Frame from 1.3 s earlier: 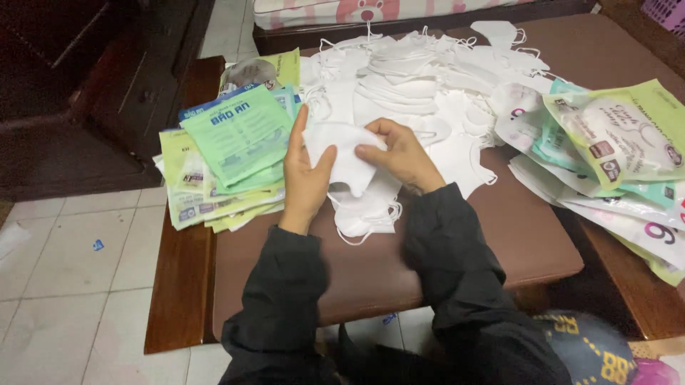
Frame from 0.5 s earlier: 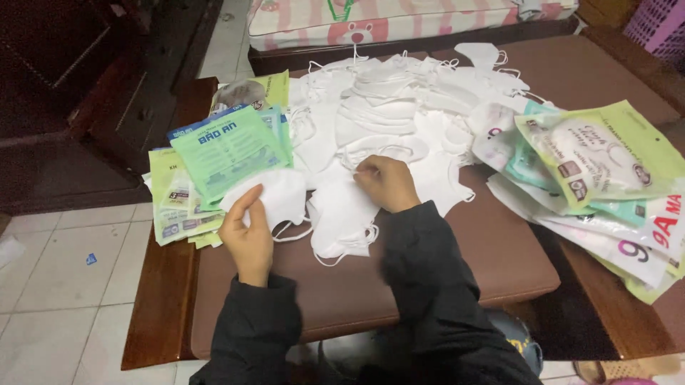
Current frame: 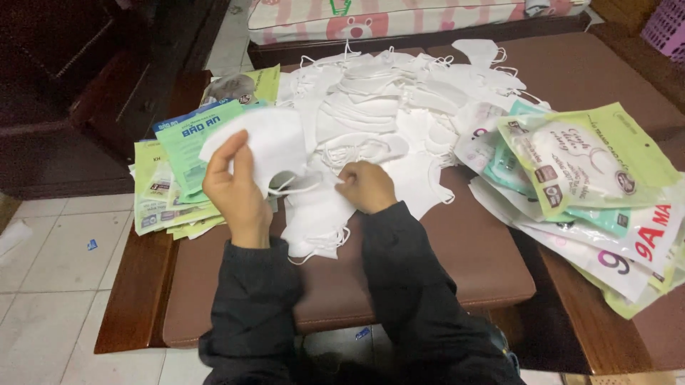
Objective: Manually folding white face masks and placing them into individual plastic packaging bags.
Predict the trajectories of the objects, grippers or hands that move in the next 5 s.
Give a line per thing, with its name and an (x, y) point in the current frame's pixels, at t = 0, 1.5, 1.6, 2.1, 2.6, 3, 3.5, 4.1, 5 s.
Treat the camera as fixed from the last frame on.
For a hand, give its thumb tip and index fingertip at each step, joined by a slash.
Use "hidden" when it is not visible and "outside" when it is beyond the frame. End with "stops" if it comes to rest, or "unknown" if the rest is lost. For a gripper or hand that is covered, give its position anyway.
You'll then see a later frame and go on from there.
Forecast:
stack of white face masks: (260, 144) (273, 144) (271, 145) (293, 155) (302, 175) (301, 167) (235, 141) (242, 141) (300, 167)
white face mask: (318, 212) (346, 136) (347, 134) (310, 169) (308, 181) (305, 174) hidden hidden hidden
white face mask: hidden (300, 212) (300, 212) (300, 212) (300, 212) (300, 212) (303, 210) (316, 158) (326, 155)
left hand: (247, 148)/(242, 134) (249, 135)/(254, 126) (248, 136)/(253, 128) (285, 144)/(292, 142) (259, 139)/(280, 141) (286, 148)/(273, 120) (222, 145)/(216, 133) (245, 146)/(242, 133) (292, 152)/(303, 155)
right hand: (341, 183)/(341, 178) (375, 112)/(375, 106) (380, 106)/(380, 100) (334, 129)/(335, 125) (330, 142)/(330, 139) (330, 130)/(328, 128) (327, 192)/(323, 172) (365, 127)/(363, 120) (373, 101)/(373, 95)

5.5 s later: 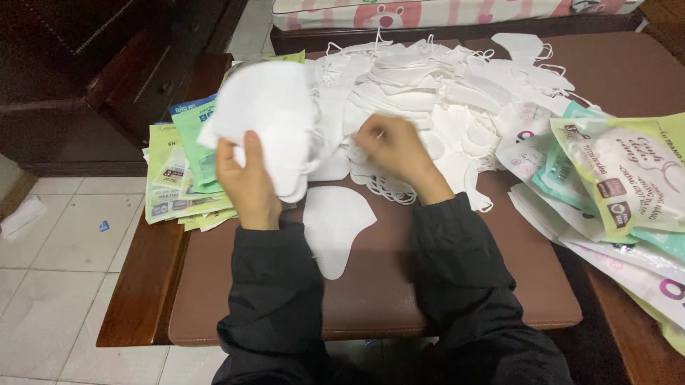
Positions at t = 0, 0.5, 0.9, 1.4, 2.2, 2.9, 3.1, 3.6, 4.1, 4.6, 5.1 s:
stack of white face masks: (265, 120) (262, 126) (254, 121) (326, 149) (245, 126) (234, 124) (235, 124) (302, 147) (298, 137) stops
white face mask: (335, 225) (335, 225) (338, 208) (346, 155) hidden hidden hidden hidden hidden hidden hidden
white face mask: hidden hidden hidden hidden (320, 167) (345, 175) (343, 177) (365, 156) hidden hidden hidden
white face mask: hidden hidden hidden hidden (390, 151) (390, 151) (390, 151) (390, 151) (390, 151) (382, 153) (380, 164)
left hand: (251, 132)/(244, 123) (258, 141)/(253, 124) (248, 140)/(245, 125) (352, 161)/(339, 141) (232, 143)/(224, 128) (223, 141)/(215, 128) (228, 142)/(220, 128) (296, 135)/(303, 130) (270, 128)/(276, 125) stops
right hand: (357, 134)/(359, 135) (346, 204)/(339, 175) (347, 180)/(334, 163) (363, 122)/(359, 119) (338, 177)/(322, 163) (349, 146)/(361, 136) (355, 167)/(356, 149) (378, 135)/(377, 129) (418, 148)/(417, 125) (417, 144)/(409, 131) (397, 147)/(397, 132)

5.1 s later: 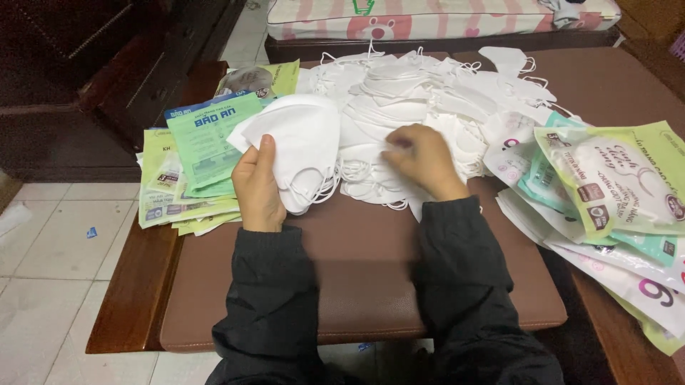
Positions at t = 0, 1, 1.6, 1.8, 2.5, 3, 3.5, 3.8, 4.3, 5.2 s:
stack of white face masks: (294, 144) (292, 144) (293, 143) (298, 145) (317, 161) (325, 150) (331, 162) (303, 144) (283, 138) (294, 143)
white face mask: (372, 169) (365, 172) (383, 152) (381, 94) (326, 135) (331, 139) hidden hidden hidden hidden
white face mask: hidden hidden hidden (374, 175) (374, 175) (374, 175) (374, 175) (374, 175) (374, 175) (375, 195)
left hand: (268, 134)/(274, 131) (267, 134)/(272, 133) (267, 134)/(273, 134) (277, 137)/(283, 137) (309, 140)/(315, 141) (285, 127)/(305, 132) (322, 142)/(325, 145) (290, 135)/(287, 135) (272, 130)/(268, 132) (285, 137)/(279, 134)
right hand: (389, 154)/(388, 139) (374, 172)/(382, 149) (413, 138)/(416, 117) (404, 120)/(406, 110) (324, 157)/(329, 142) (316, 174)/(310, 168) (372, 120)/(399, 109) (394, 115)/(393, 111) (390, 169)/(392, 150) (391, 181)/(395, 162)

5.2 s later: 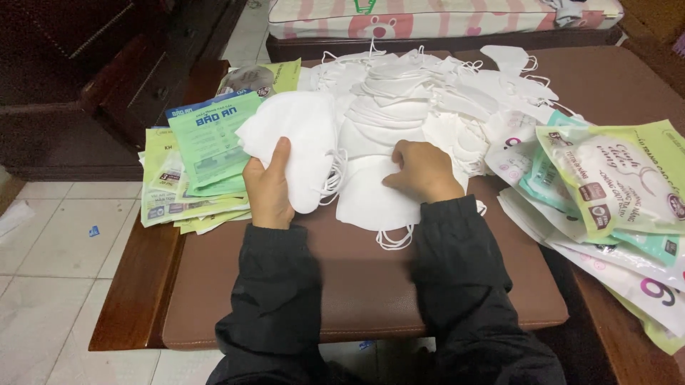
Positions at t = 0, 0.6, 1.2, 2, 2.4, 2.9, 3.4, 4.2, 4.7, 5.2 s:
stack of white face masks: (294, 142) (311, 151) (333, 165) (337, 170) (336, 164) (340, 173) (310, 152) (311, 155) (305, 153) (305, 155)
white face mask: (377, 195) (391, 164) (343, 163) (348, 170) (356, 164) (350, 177) hidden hidden hidden hidden
white face mask: hidden hidden hidden hidden hidden hidden (380, 181) (398, 152) (374, 139) (360, 152)
left hand: (286, 136)/(279, 133) (309, 142)/(308, 146) (338, 146)/(337, 149) (334, 149)/(332, 153) (318, 142)/(312, 148) (351, 155)/(334, 151) (308, 135)/(286, 132) (310, 140)/(289, 137) (304, 142)/(289, 144) (310, 142)/(297, 144)
right hand: (392, 181)/(396, 161) (411, 140)/(417, 135) (353, 146)/(366, 120) (365, 129)/(370, 126) (384, 128)/(395, 119) (370, 127)/(378, 128) (389, 178)/(399, 155) (420, 169)/(416, 137) (358, 180)/(352, 171) (372, 161)/(374, 151)

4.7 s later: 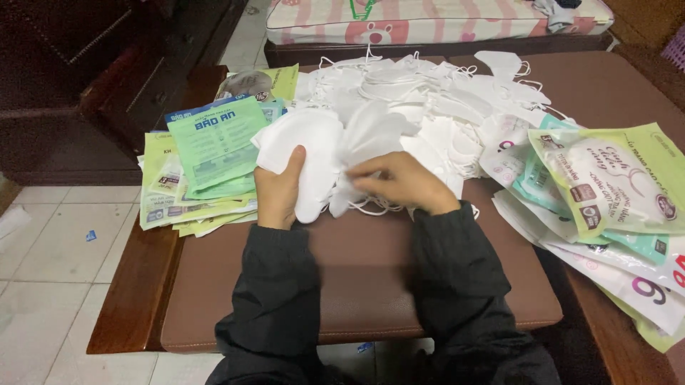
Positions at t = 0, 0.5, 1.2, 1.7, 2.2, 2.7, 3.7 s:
stack of white face masks: (303, 156) (303, 157) (317, 151) (262, 138) (262, 136) (289, 147) (268, 141)
white face mask: (370, 141) (357, 154) (338, 178) hidden hidden hidden hidden
white face mask: hidden hidden (361, 210) (361, 210) (361, 206) (376, 197) hidden
left hand: (301, 144)/(286, 147) (307, 145)/(294, 147) (317, 150)/(312, 144) (255, 133)/(230, 131) (251, 135)/(229, 134) (287, 142)/(268, 137) (250, 142)/(237, 131)
right hand: (355, 182)/(349, 173) (368, 163)/(371, 154) (359, 150)/(360, 140) (374, 170)/(378, 139) (376, 188)/(378, 174) (397, 164)/(394, 160) (349, 186)/(355, 127)

